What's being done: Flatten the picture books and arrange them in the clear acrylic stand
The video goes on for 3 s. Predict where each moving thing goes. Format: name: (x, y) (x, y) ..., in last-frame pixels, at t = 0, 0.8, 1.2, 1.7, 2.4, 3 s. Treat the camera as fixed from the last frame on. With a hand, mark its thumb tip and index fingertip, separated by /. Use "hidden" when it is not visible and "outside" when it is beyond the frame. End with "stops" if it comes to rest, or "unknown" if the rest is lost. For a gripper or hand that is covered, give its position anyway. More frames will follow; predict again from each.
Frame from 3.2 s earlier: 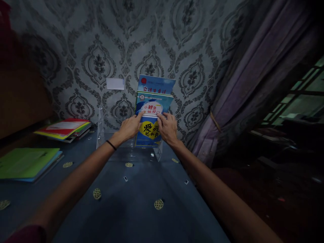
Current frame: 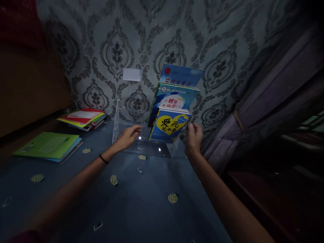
green picture book: (48, 144) (48, 144) (50, 142) (51, 148) (86, 192) (76, 189)
left hand: (137, 132)/(143, 127) (74, 150)/(65, 145) (66, 154)/(62, 145) (52, 168)/(58, 153) (120, 208)/(129, 190) (87, 194)/(92, 172)
right hand: (190, 122)/(188, 123) (145, 164)/(142, 163) (145, 165)/(142, 163) (145, 166)/(141, 164) (145, 167)/(140, 164) (145, 170)/(139, 169)

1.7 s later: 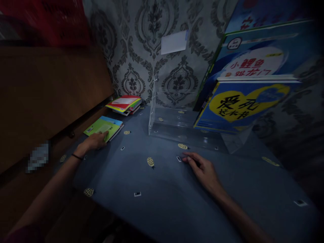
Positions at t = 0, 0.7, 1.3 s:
green picture book: (103, 128) (127, 167) (121, 162)
left hand: (105, 143)/(108, 133) (156, 189)/(166, 177) (128, 168)/(132, 151)

